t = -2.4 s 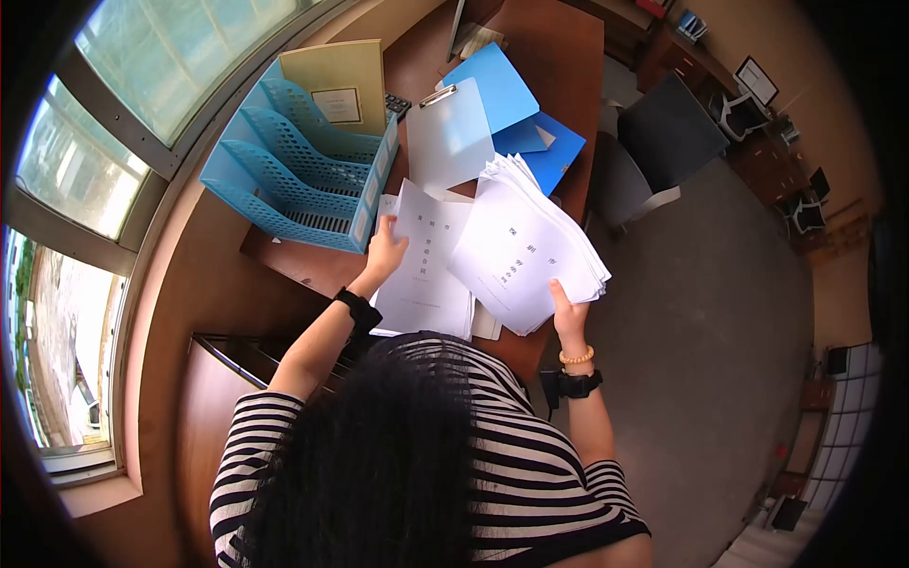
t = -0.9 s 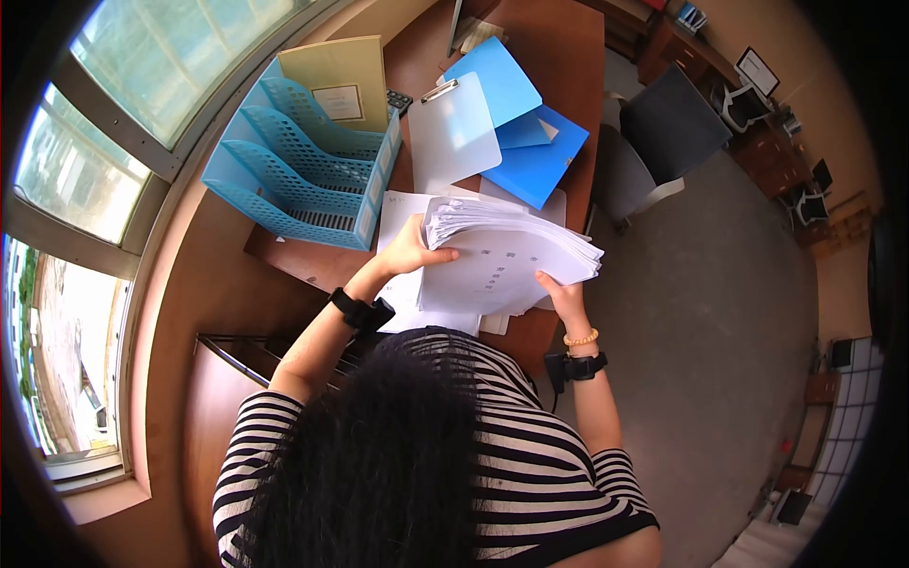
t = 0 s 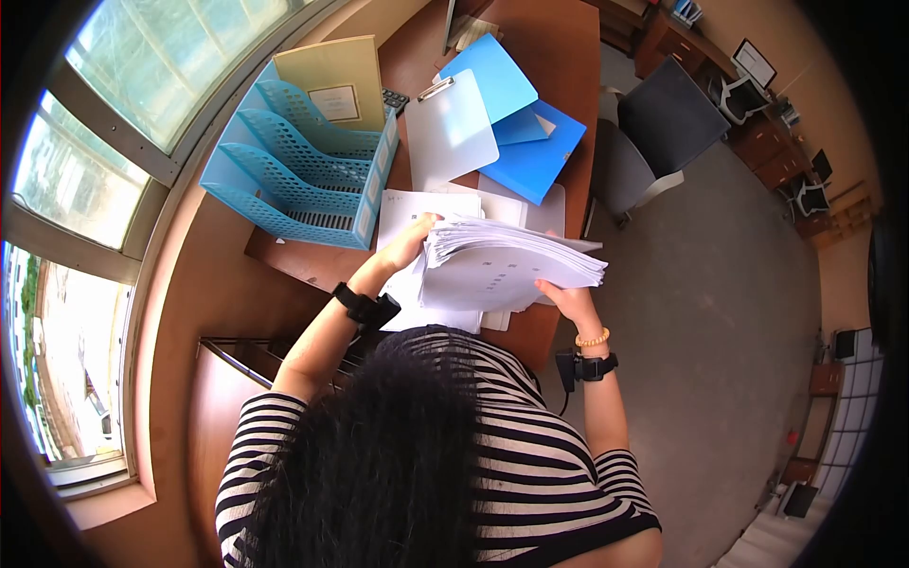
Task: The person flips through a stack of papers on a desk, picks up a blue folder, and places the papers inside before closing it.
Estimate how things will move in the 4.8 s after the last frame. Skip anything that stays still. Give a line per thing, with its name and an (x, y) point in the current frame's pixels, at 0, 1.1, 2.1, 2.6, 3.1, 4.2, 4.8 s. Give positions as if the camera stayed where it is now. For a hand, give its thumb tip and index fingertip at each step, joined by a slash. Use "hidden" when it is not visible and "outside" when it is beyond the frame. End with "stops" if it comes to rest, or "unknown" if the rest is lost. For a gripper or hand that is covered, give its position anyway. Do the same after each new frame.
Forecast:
thick stack of white papers: (507, 266) (503, 243) (501, 260) (498, 259) (509, 258) (505, 280) (528, 257)
white printed document: (418, 278) (418, 278) (418, 278) (415, 260) (418, 255) (476, 198) (561, 217)
left hand: (429, 214)/(453, 224) (447, 235)/(441, 220) (428, 234)/(438, 226) (397, 245)/(377, 221) (398, 245)/(380, 216) (419, 194)/(421, 190) (482, 266)/(488, 226)
right hand: (538, 278)/(548, 246) (545, 253)/(587, 222) (539, 278)/(543, 263) (536, 280)/(537, 266) (544, 281)/(547, 266) (539, 304)/(544, 277) (550, 275)/(556, 260)

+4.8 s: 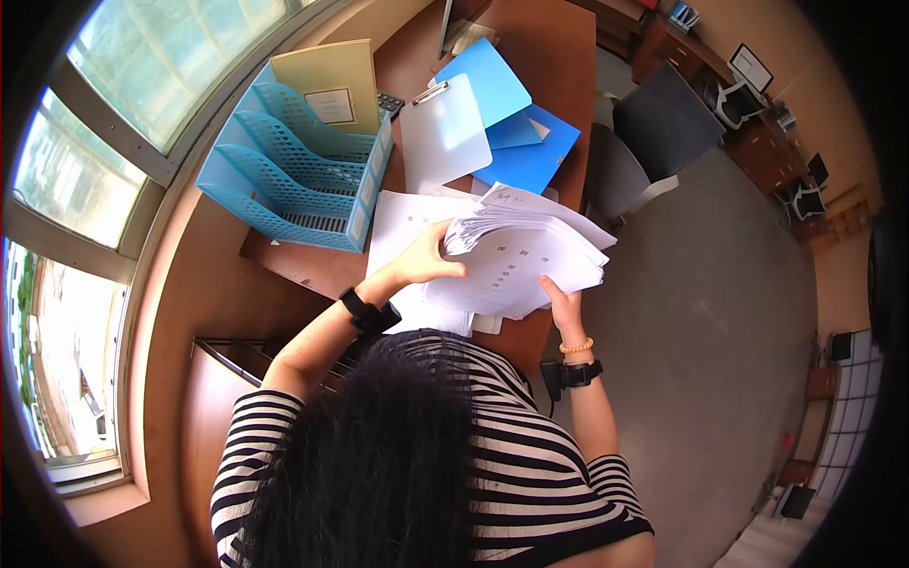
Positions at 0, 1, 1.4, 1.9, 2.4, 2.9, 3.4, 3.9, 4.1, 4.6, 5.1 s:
thick stack of white papers: (520, 258) (512, 258) (509, 260) (510, 267) (499, 256) stops
white printed document: (408, 246) (408, 246) (408, 246) (408, 246) (408, 246) (408, 246) (402, 254) (396, 252) (398, 255) (392, 236) (363, 177)
left hand: (472, 267)/(479, 228) (458, 252)/(459, 235) (463, 268)/(460, 240) (452, 264)/(451, 256) (390, 238)/(374, 218) (395, 252)/(371, 226) (402, 254)/(381, 224) (394, 237)/(375, 222) (392, 242)/(380, 226) (393, 229)/(387, 219) (399, 194)/(408, 186)
right hand: (542, 277)/(549, 263) (543, 271)/(554, 258) (536, 273)/(550, 252) (531, 283)/(539, 265) stops

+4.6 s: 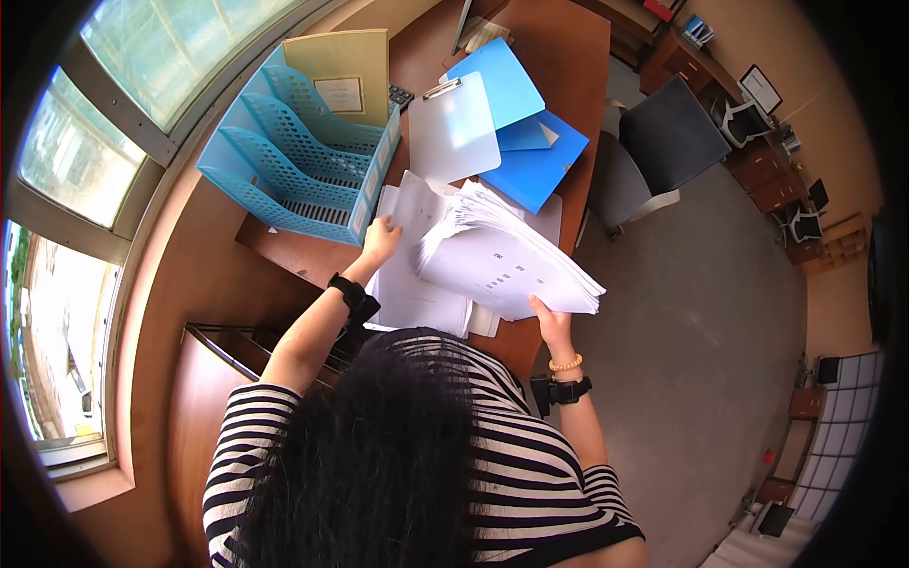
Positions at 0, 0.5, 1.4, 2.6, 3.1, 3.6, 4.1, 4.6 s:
thick stack of white papers: (506, 258) (508, 259) (521, 263) (523, 259) (517, 253) (518, 253) (523, 260) (521, 277)
white printed document: (415, 246) (424, 202) hidden hidden hidden hidden hidden hidden
white printed document: hidden (415, 277) (415, 277) (415, 277) (421, 262) (423, 259) (433, 237) (559, 217)
left hand: (396, 225)/(390, 214) (408, 192)/(417, 185) (453, 256)/(472, 222) (448, 248)/(450, 229) (385, 244)/(377, 228) (397, 235)/(384, 225) (399, 207)/(396, 195) (458, 200)/(467, 198)
right hand: (531, 297)/(538, 282) (533, 295)/(540, 277) (541, 285)/(552, 268) (542, 291)/(549, 279) (544, 293)/(551, 280) (544, 293)/(552, 279) (547, 301)/(555, 285) (544, 304)/(551, 287)

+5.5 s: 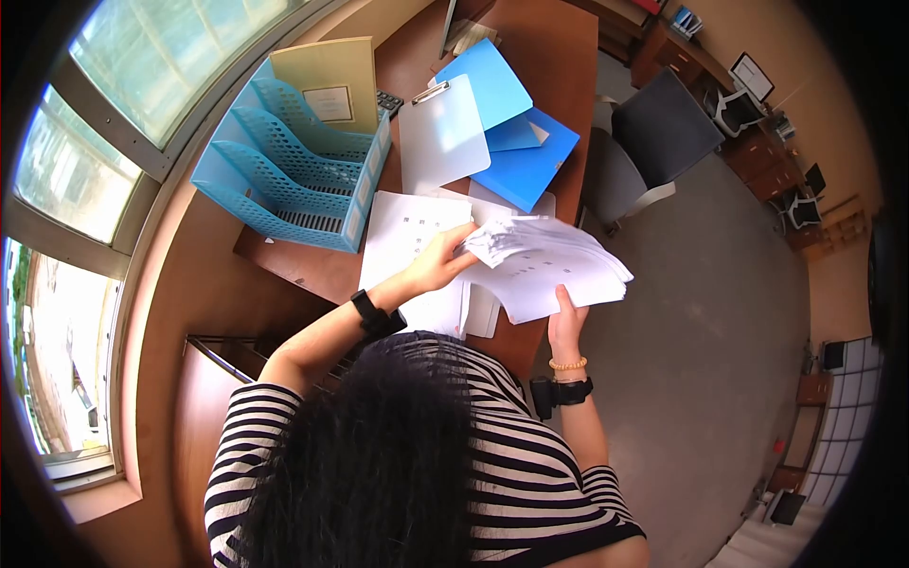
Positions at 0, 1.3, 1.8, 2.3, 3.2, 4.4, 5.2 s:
thick stack of white papers: (544, 267) (517, 268) (507, 261) (507, 248) (504, 253) (486, 268) (513, 258)
white printed document: (415, 260) (415, 260) (415, 260) (415, 260) (406, 266) (392, 280) (398, 265)
left hand: (483, 254)/(482, 241) (464, 263)/(464, 251) (443, 269)/(446, 237) (386, 251)/(372, 237) (403, 255)/(387, 223) (397, 249)/(381, 223) (392, 239)/(372, 219)
right hand: (559, 286)/(574, 269) (538, 285)/(551, 264) (527, 283)/(534, 267) (528, 287)/(534, 273) (526, 291)/(531, 276) (512, 301)/(518, 284) (538, 296)/(544, 283)

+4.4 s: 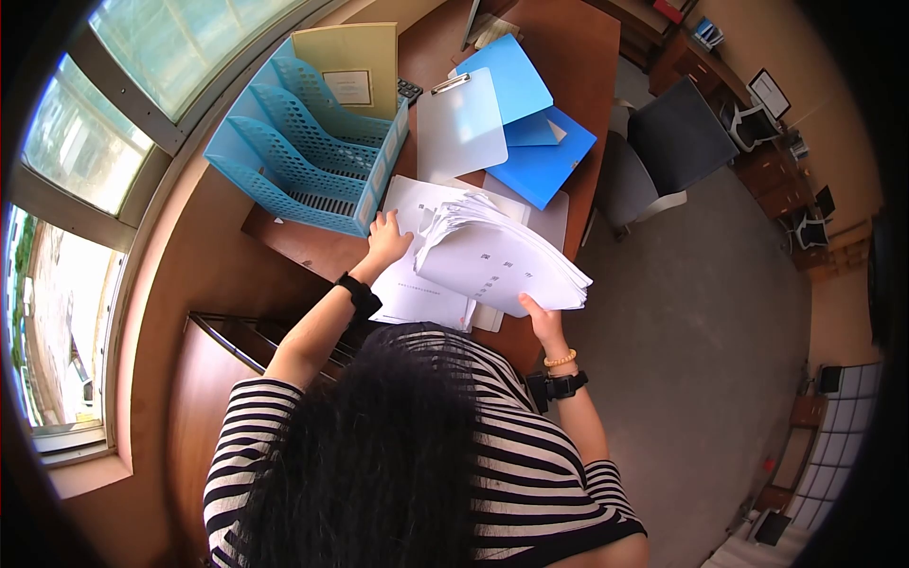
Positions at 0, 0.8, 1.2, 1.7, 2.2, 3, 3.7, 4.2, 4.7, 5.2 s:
thick stack of white papers: (498, 261) (526, 253) (527, 257) (517, 277) (530, 256) (541, 262) (550, 250) (513, 249) (506, 248) (478, 214)
white printed document: (413, 260) (420, 250) (423, 248) (423, 188) (479, 221) hidden hidden hidden hidden hidden
left hand: (409, 237)/(394, 210) (404, 226)/(386, 205) (411, 221)/(397, 214) (410, 165)/(407, 154) (469, 217)/(479, 216) (493, 258)/(496, 232) (489, 237)/(493, 213) (454, 248)/(456, 229) (457, 240)/(459, 220) (411, 222)/(407, 200)
right hand: (521, 296)/(529, 280) (548, 292)/(555, 280) (550, 293)/(555, 281) (537, 306)/(541, 287) (548, 296)/(556, 273) (571, 276)/(604, 261) (554, 286)/(564, 272) (513, 285)/(518, 270) (505, 289)/(507, 275) (564, 253)/(570, 239)

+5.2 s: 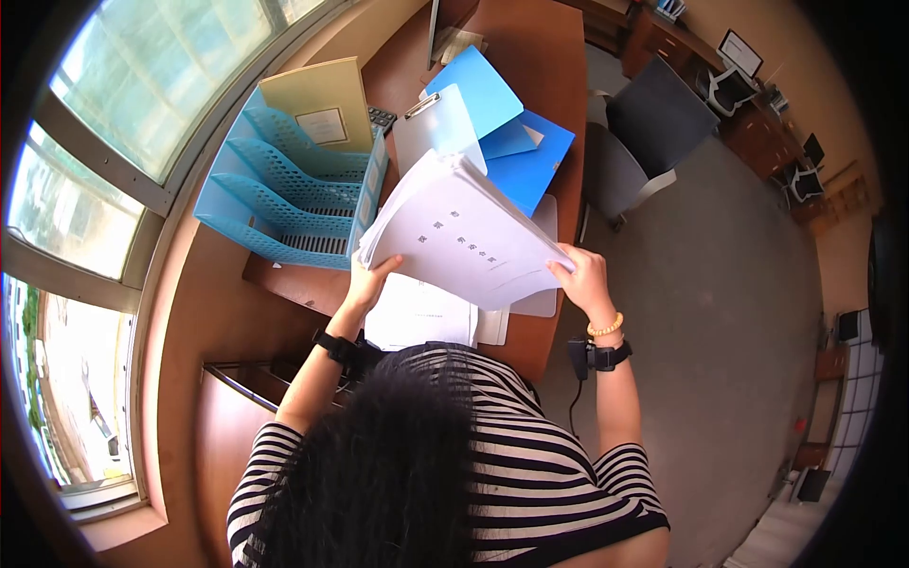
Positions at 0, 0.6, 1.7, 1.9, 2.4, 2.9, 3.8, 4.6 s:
thick stack of white papers: (462, 237) (480, 273) (486, 277) (490, 270) (500, 281) (498, 286) (501, 286) (503, 321)
dark blue box folder: (528, 162) (528, 162) (528, 162) (528, 162) (528, 162) (531, 152) (565, 159) (545, 232)
left hand: (399, 255)/(392, 234) (426, 279)/(427, 264) (433, 237)/(425, 235) (448, 226)/(441, 219) (493, 218)/(487, 197) (521, 212)/(544, 183) (561, 213)/(590, 186) (544, 291)/(579, 284)
right hand: (552, 262)/(556, 246) (546, 283)/(550, 270) (549, 279)/(549, 270) (553, 278)/(554, 267) (549, 293)/(549, 283) (551, 290)/(551, 279) (551, 289)/(552, 277) (582, 272)/(580, 260)

